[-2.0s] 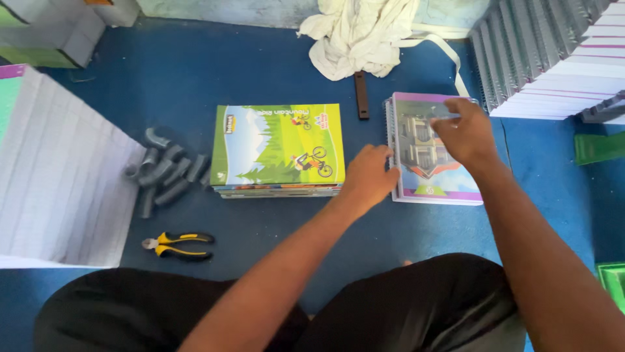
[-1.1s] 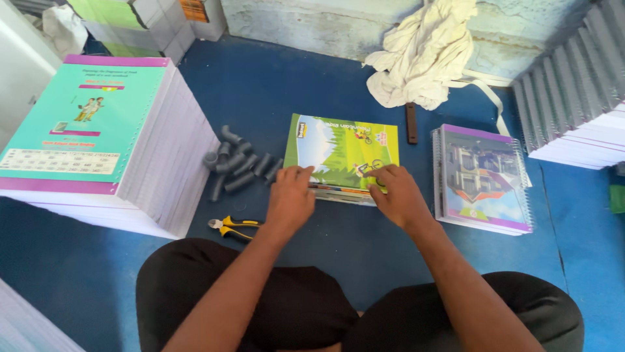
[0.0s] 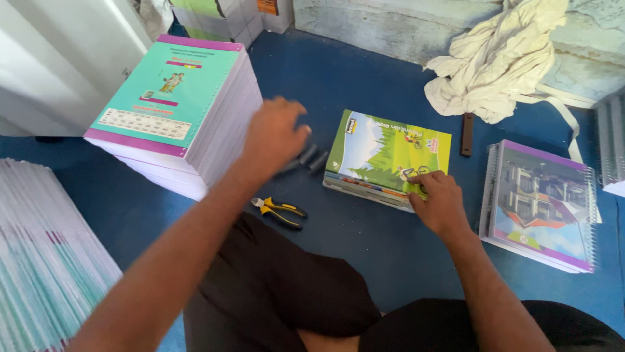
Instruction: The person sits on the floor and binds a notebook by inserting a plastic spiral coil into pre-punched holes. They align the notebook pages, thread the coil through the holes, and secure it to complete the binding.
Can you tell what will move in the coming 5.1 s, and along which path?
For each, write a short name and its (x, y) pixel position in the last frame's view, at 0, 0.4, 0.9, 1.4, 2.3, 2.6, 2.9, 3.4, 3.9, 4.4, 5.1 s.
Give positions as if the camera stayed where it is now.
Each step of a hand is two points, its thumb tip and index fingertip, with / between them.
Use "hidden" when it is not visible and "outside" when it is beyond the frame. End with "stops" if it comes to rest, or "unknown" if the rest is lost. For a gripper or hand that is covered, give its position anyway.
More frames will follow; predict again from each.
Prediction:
teal and purple punched notebook: (168, 92) (168, 92) (168, 92) (168, 92) (170, 91) (169, 90) (169, 91) (168, 91) (165, 81) (163, 90) (193, 90)
left hand: (306, 131)/(301, 114) (228, 91)/(206, 72) (228, 125)/(202, 79) (217, 136)/(195, 97) (174, 158)/(195, 112) (172, 155)/(194, 112) (178, 158)/(195, 115) (174, 158)/(193, 114) (175, 149)/(181, 124) (177, 148)/(177, 132) (250, 143)/(241, 123)
right hand: (411, 195)/(414, 181) (412, 195)/(414, 182) (411, 196)/(414, 181) (411, 195)/(413, 180) (410, 197)/(413, 181) (410, 195)/(413, 180) (410, 196)/(413, 180) (410, 195)/(414, 179) (319, 146)/(315, 141) (216, 90)/(225, 121) (244, 106)/(236, 108)

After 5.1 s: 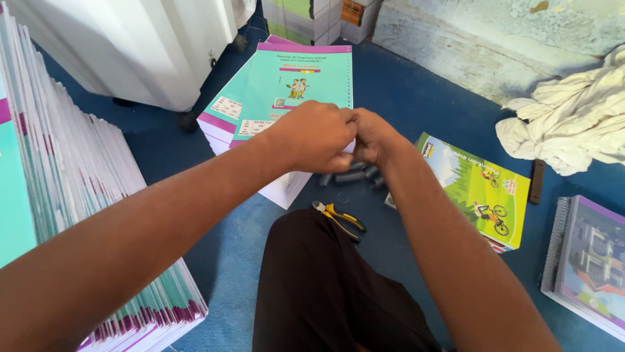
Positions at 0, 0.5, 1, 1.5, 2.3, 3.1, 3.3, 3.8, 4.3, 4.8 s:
teal and purple punched notebook: (297, 96) (370, 98) (503, 130) (534, 221) (481, 195) (473, 211) (472, 210) (487, 200) (507, 182) (504, 184)
left hand: (350, 158)/(343, 137) (393, 112)/(356, 119) (466, 129)/(446, 140) (409, 128)/(448, 188) (435, 187)/(438, 179) (424, 200)/(421, 191) (423, 201)/(420, 189) (432, 194)/(432, 176) (433, 179)/(438, 154) (437, 179)/(432, 148)
right hand: (335, 118)/(324, 117) (403, 115)/(390, 115) (540, 154)/(532, 144) (573, 239)/(565, 213) (528, 238)/(511, 209) (528, 220)/(550, 217) (521, 221)/(513, 225) (540, 217)/(536, 210) (552, 206)/(564, 189) (558, 213)/(562, 189)

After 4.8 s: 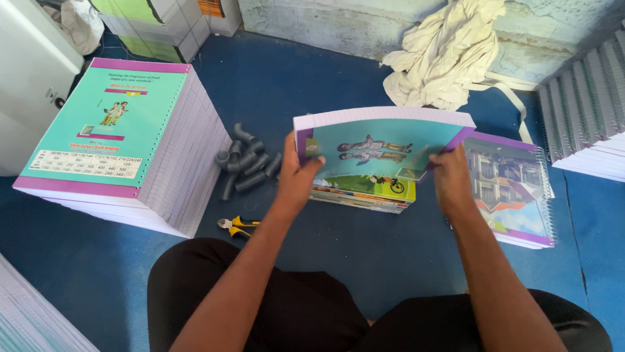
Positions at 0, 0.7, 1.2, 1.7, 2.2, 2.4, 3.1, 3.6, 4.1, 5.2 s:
teal and purple punched notebook: (379, 147) (379, 145) (379, 145) (381, 144) (381, 141) (380, 142) (375, 149) (370, 159) stops
left hand: (321, 158)/(309, 128) (319, 153)/(312, 137) (322, 157)/(303, 124) (318, 153)/(312, 137) (319, 145)/(314, 128) (320, 142)/(313, 123) (323, 145)/(320, 133) (324, 150)/(320, 142) (324, 153)/(312, 145) (314, 159)/(308, 150)
right hand: (436, 157)/(435, 133) (417, 154)/(426, 137) (425, 163)/(429, 136) (417, 157)/(428, 137) (420, 154)/(424, 139) (424, 151)/(425, 136) (420, 154)/(422, 144) (412, 165)/(414, 158) (410, 166)/(415, 163) (410, 167)/(420, 161)

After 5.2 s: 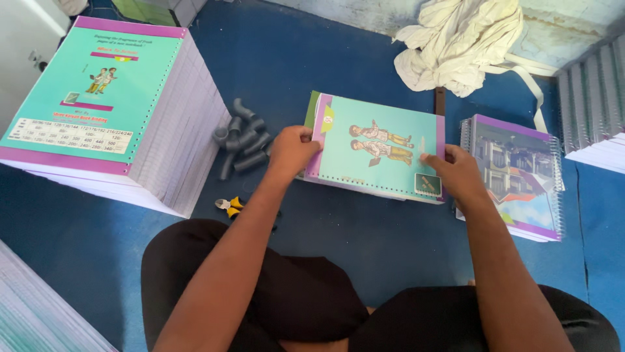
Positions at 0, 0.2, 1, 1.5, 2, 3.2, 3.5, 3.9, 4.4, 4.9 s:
gray plastic spiral coil: (250, 161) (250, 161) (250, 161) (250, 161) (250, 161) (241, 160) (240, 161) (279, 138) (355, 183) (363, 189)
left hand: (321, 145)/(315, 135) (320, 147)/(316, 137) (320, 147)/(315, 138) (320, 147)/(315, 138) (320, 147)/(315, 138) (257, 151)/(254, 144) (259, 155)/(250, 146) (288, 145)/(287, 134) (353, 172)/(353, 171) (370, 189)/(370, 175)
right hand: (424, 158)/(433, 151) (421, 160)/(431, 152) (421, 160)/(432, 153) (421, 160)/(431, 155) (420, 161)/(429, 154) (443, 145)/(457, 139) (450, 143)/(463, 135) (458, 143)/(470, 126) (379, 186)/(377, 172) (375, 195)/(372, 193)

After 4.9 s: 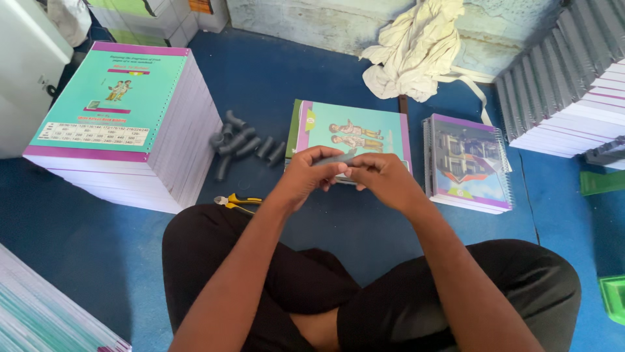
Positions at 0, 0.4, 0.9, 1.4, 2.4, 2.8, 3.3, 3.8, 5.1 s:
gray plastic spiral coil: (336, 159) (337, 157) (346, 153) (349, 159) (341, 146) (353, 130) (354, 135) (359, 130) (342, 157)
left hand: (344, 164)/(343, 157) (337, 161)/(335, 155) (323, 158)/(320, 151) (325, 167)/(328, 166) (285, 144)/(289, 151) (243, 127)/(250, 134) (203, 135)/(211, 135) (267, 130)/(275, 136) (334, 159)/(338, 165)
right hand: (348, 171)/(347, 172) (363, 155)/(352, 158) (393, 142)/(382, 147) (387, 144)/(387, 158) (402, 146)/(399, 155) (463, 138)/(460, 145) (502, 147)/(499, 150) (461, 138)/(458, 146) (348, 173)/(343, 170)

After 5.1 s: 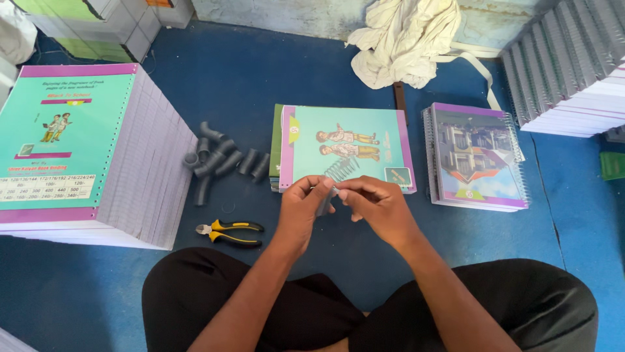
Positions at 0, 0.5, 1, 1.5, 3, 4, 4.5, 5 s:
gray plastic spiral coil: (335, 181) (338, 183) (341, 140) (332, 147) (342, 171) (353, 172) (352, 173) (354, 178)
left hand: (327, 181)/(333, 184) (332, 184)/(334, 188) (218, 145)/(225, 148) (160, 161)/(170, 159) (338, 183)/(338, 178) (346, 190)/(345, 183) (347, 190)/(345, 182) (347, 191)/(336, 172)
right hand: (344, 195)/(338, 190) (363, 176)/(359, 177) (478, 137)/(472, 144) (505, 142)/(499, 144) (376, 169)/(382, 172) (353, 187)/(350, 177) (359, 186)/(351, 172) (371, 171)/(368, 173)

